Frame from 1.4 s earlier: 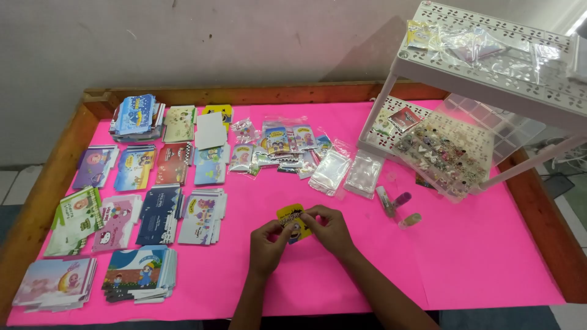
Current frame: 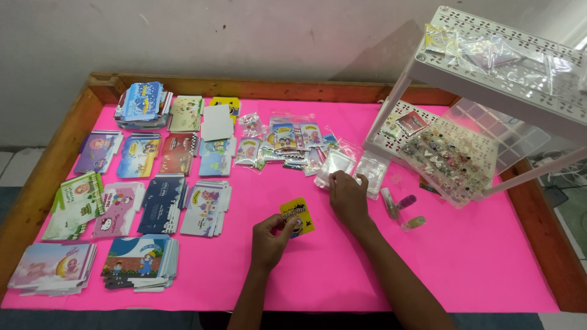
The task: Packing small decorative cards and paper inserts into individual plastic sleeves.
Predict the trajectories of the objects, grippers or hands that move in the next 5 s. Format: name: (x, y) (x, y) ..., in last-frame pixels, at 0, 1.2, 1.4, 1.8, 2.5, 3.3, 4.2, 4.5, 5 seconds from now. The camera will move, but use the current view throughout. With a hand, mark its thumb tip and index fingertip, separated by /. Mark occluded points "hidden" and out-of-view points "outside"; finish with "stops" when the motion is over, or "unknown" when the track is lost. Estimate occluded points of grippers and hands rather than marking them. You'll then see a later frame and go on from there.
yellow Minion card: (297, 217) (296, 217) (296, 216) (296, 217) (295, 218) (303, 228) (300, 232) (300, 237) (297, 239)
clear plastic sleeve: (338, 166) (338, 166) (338, 166) (331, 172) (329, 177) (310, 196) (290, 215) (284, 209) (274, 211)
left hand: (296, 221)/(294, 225) (297, 220)/(289, 234) (297, 219)/(289, 233) (297, 218)/(289, 233) (296, 219)/(288, 234) (303, 232)/(301, 236) (279, 218)/(272, 201) (276, 218)/(276, 204) (274, 213)/(278, 208)
right hand: (331, 179)/(333, 179) (325, 192)/(328, 189) (319, 201)/(324, 188) (323, 195)/(325, 194) (323, 198)/(325, 198) (327, 188)/(320, 185) (308, 228)/(306, 226) (308, 234)/(307, 234) (305, 236)/(305, 237)

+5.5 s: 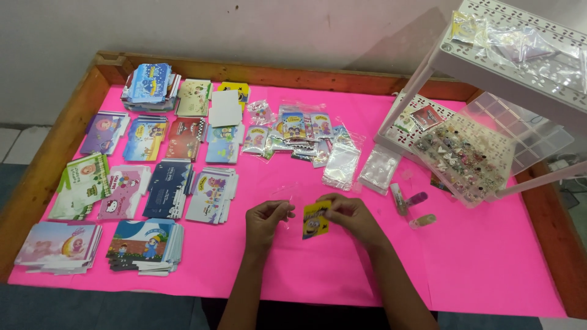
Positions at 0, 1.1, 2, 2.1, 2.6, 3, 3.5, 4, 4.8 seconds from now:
yellow Minion card: (316, 220) (300, 200) (296, 218) (296, 220) (297, 221) (296, 223) (292, 218) (319, 128) (319, 123)
clear plastic sleeve: (288, 207) (298, 206) (296, 219) (296, 219) (297, 219) (296, 220) (292, 217) (319, 127) (319, 121)
left hand: (287, 206)/(288, 204) (297, 211)/(297, 216) (296, 209)/(298, 208) (295, 209)/(297, 208) (297, 210)/(298, 209) (297, 211)/(299, 209) (290, 202)/(295, 206) (287, 201)/(290, 194) (306, 216)/(308, 211)
right hand: (322, 215)/(326, 220) (306, 199)/(308, 201) (300, 211)/(304, 206) (299, 212)/(302, 207) (301, 207)/(304, 200) (302, 209)/(305, 201) (305, 222)/(304, 201) (331, 132)/(332, 129) (316, 158)/(315, 146)

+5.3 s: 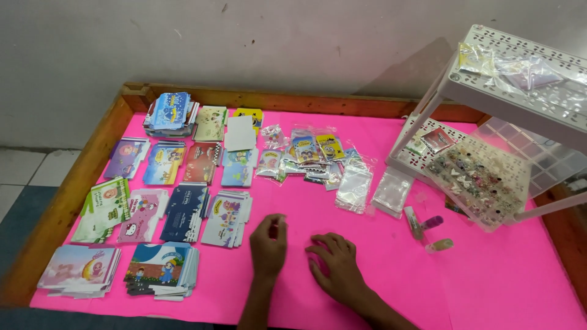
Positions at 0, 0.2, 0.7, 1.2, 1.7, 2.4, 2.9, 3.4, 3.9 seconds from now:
navy card with white back: (183, 212) (183, 212) (188, 206) (190, 204) (250, 182) (323, 229) (320, 237) stops
small bunch of navy cards: hidden hidden hidden hidden (240, 204) (240, 204) (242, 207) (245, 207) (198, 200)
left hand: (283, 223)/(284, 218) (216, 192)/(211, 186) (211, 196)/(197, 195) (206, 195)/(199, 200) (249, 232)/(243, 231) (288, 230)/(284, 233) (258, 220)/(252, 210) (264, 216)/(254, 206) (200, 204)/(193, 193)
right hand: (310, 264)/(306, 251) (311, 263)/(309, 251) (311, 264)/(309, 252) (311, 263)/(309, 252) (318, 276)/(315, 263) (343, 228)/(342, 214) (313, 265)/(314, 241) (314, 267)/(314, 248) (313, 267)/(313, 248)

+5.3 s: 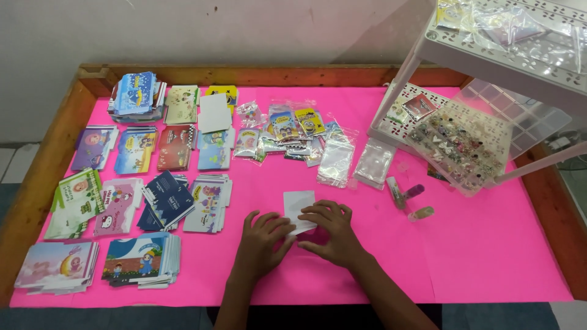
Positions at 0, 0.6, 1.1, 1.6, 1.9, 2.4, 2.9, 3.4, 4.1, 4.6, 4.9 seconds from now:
left hand: (293, 239)/(293, 227) (297, 234)/(294, 234) (294, 232)/(291, 231) (296, 234)/(291, 234) (296, 235)/(292, 236) (297, 231)/(294, 227) (296, 227)/(295, 226) (295, 227)/(295, 226) (305, 229)/(294, 221) (283, 233)/(295, 224) (289, 224)/(288, 218)
right hand: (298, 247)/(300, 218) (305, 231)/(304, 228) (304, 229)/(307, 226) (302, 233)/(305, 231) (304, 233)/(306, 232) (305, 226)/(306, 224) (304, 228)/(305, 223) (308, 229)/(306, 224) (315, 230)/(307, 225) stops

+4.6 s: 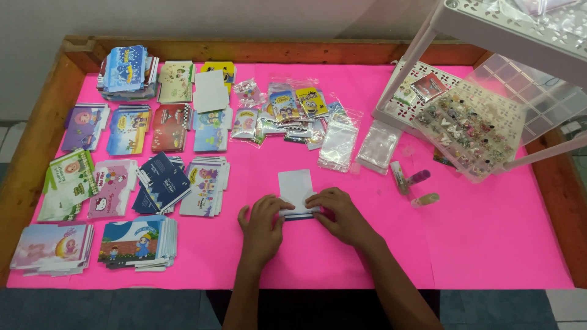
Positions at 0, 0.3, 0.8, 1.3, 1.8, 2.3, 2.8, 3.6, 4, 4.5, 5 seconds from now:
navy card with white back: (296, 193) (296, 193) (297, 193) (297, 193) (297, 193) (297, 194) (297, 195) (302, 194) (309, 195) stops
left hand: (282, 219)/(294, 210) (289, 210)/(287, 204) (291, 214)/(289, 203) (290, 213)/(289, 203) (303, 210)/(292, 202) (281, 216)/(287, 205) (297, 220)/(297, 218) (282, 210)/(281, 209) (293, 214)/(292, 213) (295, 214)/(290, 213) (294, 210)/(290, 206)
right hand: (315, 216)/(308, 210) (315, 216)/(307, 210) (308, 216)/(305, 211) (307, 214)/(306, 211) (308, 216)/(306, 211) (309, 215)/(305, 210) (329, 210)/(306, 203) (312, 204)/(307, 204) (309, 211)/(305, 208) stops

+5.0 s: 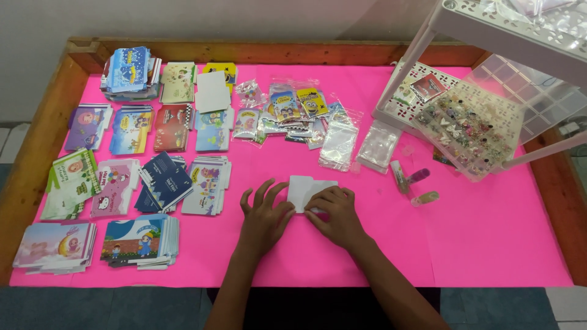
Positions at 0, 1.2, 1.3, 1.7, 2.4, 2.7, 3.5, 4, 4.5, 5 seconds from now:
navy card with white back: (312, 194) (310, 195) (310, 195) (311, 195) (313, 194) (313, 195) (306, 191) (300, 194) stops
right hand: (305, 213)/(306, 210) (311, 211)/(307, 207) (311, 212)/(307, 207) (311, 212)/(308, 207) (312, 212)/(309, 211) (313, 211)/(308, 212) (328, 194)/(328, 182) (306, 212)/(302, 206) (301, 218)/(299, 208) (299, 215)/(300, 207)

